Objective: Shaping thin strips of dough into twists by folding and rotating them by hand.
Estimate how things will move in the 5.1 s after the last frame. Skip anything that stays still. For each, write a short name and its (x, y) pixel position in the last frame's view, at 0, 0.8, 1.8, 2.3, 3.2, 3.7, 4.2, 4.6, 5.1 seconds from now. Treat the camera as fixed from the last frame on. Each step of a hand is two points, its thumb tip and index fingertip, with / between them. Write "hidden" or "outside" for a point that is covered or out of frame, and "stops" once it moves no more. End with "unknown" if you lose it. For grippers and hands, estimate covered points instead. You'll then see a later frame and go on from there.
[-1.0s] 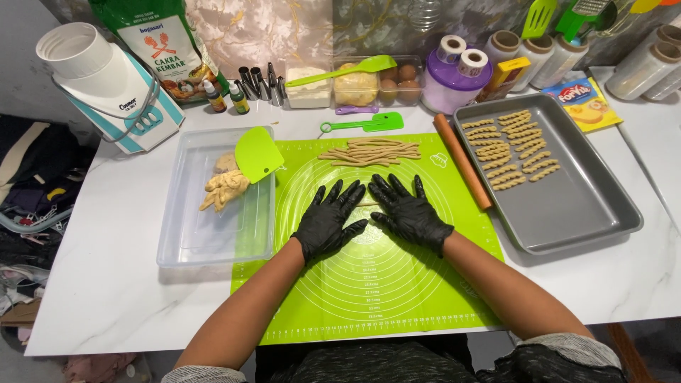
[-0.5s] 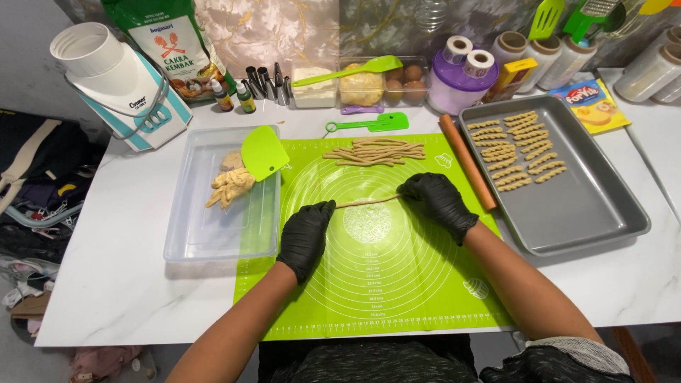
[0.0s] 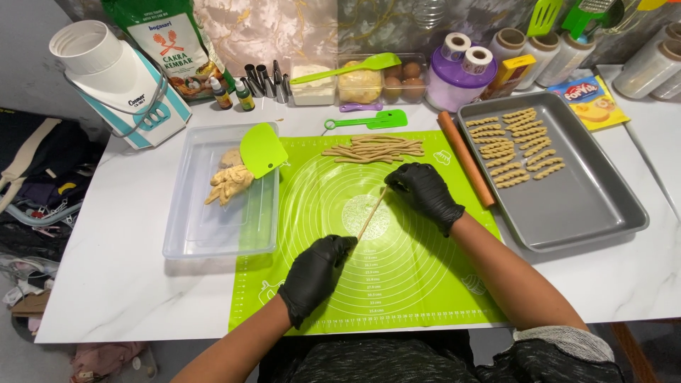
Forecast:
thin strip of dough: (370, 216) (370, 236) (364, 246) (361, 238) (371, 228) (373, 228) (370, 225) (352, 222) (355, 221)
left hand: (345, 259)/(356, 245) (366, 318)/(367, 274) (355, 289)/(363, 257) (356, 216)/(364, 190) (346, 216)/(355, 199) (344, 208)/(349, 201) (337, 210)/(347, 198) (351, 206)/(355, 199) (353, 212)/(353, 204)
right hand: (393, 188)/(391, 184) (382, 212)/(366, 192) (365, 212)/(345, 193) (361, 311)/(337, 286) (408, 291)/(385, 270) (413, 275)/(403, 271) (397, 266)/(393, 263) (362, 220)/(364, 212) (351, 219)/(356, 191)

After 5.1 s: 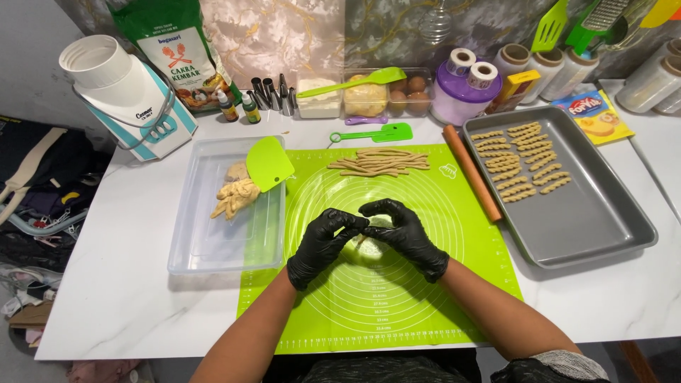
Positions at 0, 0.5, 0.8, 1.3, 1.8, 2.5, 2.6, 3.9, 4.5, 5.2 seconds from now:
thin strip of dough: (361, 236) (361, 221) (360, 214) (363, 219) (363, 217) (360, 219) (362, 218) (365, 215) (364, 216) hidden
left hand: (359, 227)/(360, 220) (345, 211)/(346, 203) (343, 208)/(345, 200) (344, 209)/(347, 203) (345, 211)/(345, 206) (346, 211)/(346, 208) (347, 209)/(350, 205) (354, 217)/(352, 209) (353, 218)/(353, 213) (357, 227)/(364, 215)
right hand: (357, 234)/(362, 206) (365, 220)/(354, 224) (371, 220)/(374, 206) (372, 224)/(373, 205) (370, 220)/(374, 204) (371, 223)/(370, 212) (370, 222)/(369, 207) (375, 220)/(376, 206) (373, 219)/(373, 206) (524, 187)/(525, 176)

